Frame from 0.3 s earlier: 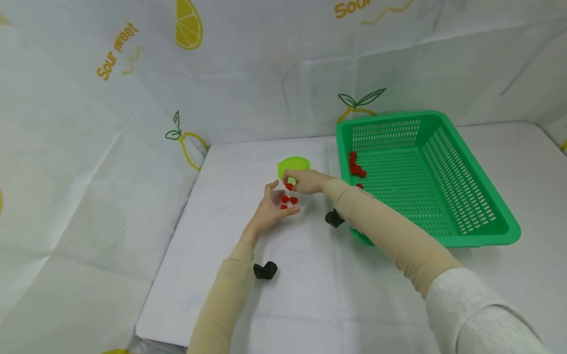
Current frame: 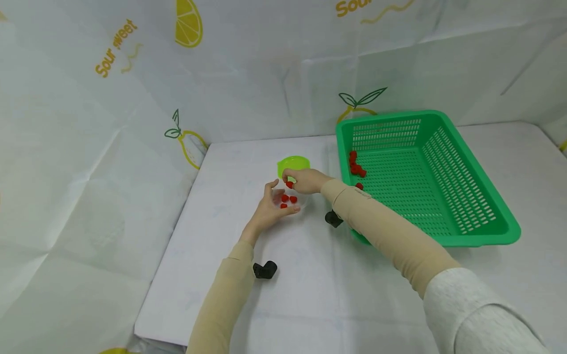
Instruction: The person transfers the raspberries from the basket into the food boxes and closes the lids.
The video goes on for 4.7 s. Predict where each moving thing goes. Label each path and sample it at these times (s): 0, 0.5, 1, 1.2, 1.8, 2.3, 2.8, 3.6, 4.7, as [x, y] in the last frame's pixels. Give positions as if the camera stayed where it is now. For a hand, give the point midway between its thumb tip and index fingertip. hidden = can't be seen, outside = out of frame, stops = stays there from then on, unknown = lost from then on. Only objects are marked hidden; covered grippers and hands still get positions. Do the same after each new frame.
red raspberry: [290, 184] [290, 183] [302, 199] stops
right hand: [294, 184] [295, 183] [295, 184] [295, 185] [299, 184] [311, 171] [344, 162] [369, 177] [365, 187]

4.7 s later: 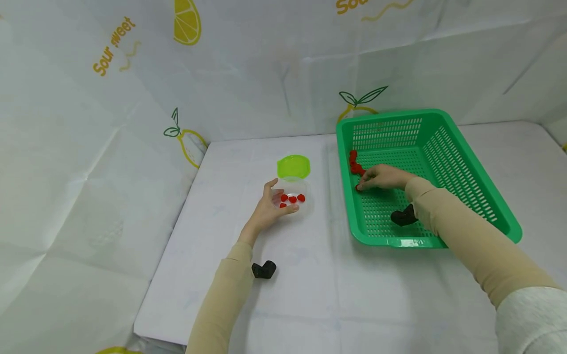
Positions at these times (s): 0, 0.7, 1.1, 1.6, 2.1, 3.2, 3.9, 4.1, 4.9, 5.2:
red raspberry: [358, 187] [359, 183] [360, 175] [360, 160] [349, 150] [302, 154] [286, 173] [287, 180] [296, 186] [296, 185]
right hand: [365, 187] [367, 185] [371, 177] [370, 162] [357, 151] [310, 157] [295, 176] [295, 182] [303, 190] [303, 189]

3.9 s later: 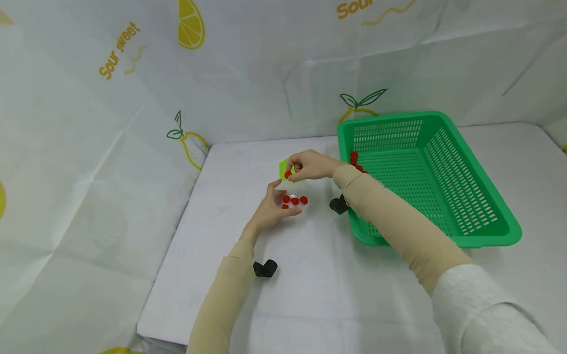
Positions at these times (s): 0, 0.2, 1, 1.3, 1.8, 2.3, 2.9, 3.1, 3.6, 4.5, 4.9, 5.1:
red raspberry: [288, 174] [289, 181] [298, 187] [298, 186] [298, 186] [298, 187] [300, 189] [294, 195] stops
right hand: [296, 177] [297, 183] [304, 191] [305, 190] [304, 189] [304, 190] [305, 189] [305, 189] [304, 189] [309, 177] [328, 164] [335, 157]

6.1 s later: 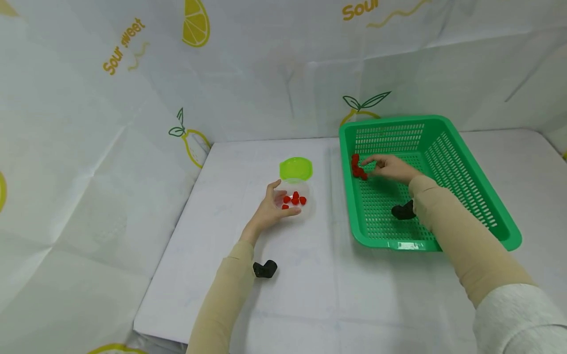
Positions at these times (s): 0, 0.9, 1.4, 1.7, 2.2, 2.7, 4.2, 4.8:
red raspberry: [364, 176] [365, 178] [366, 178] [365, 178] [367, 176] [368, 171] [340, 147] [305, 155]
right hand: [372, 170] [372, 177] [373, 179] [372, 180] [374, 176] [377, 171] [347, 146] [311, 155]

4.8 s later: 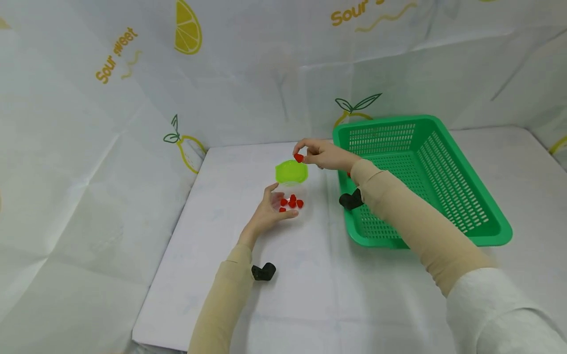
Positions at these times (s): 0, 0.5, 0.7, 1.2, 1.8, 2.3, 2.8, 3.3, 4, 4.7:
red raspberry: [299, 157] [284, 180] [284, 184] [285, 192] [286, 192] [288, 198] stops
right hand: [305, 157] [290, 180] [290, 184] [293, 191] [294, 193] [294, 192] [293, 193] [291, 191] [317, 162] [352, 152]

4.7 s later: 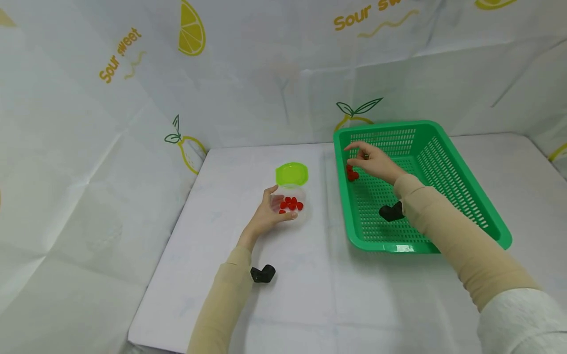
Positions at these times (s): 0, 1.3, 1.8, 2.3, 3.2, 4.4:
red raspberry: [351, 177] [351, 177] [352, 181] [353, 181] [352, 169] [297, 163]
right hand: [353, 155] [357, 179] [357, 183] [359, 183] [359, 173] [303, 166]

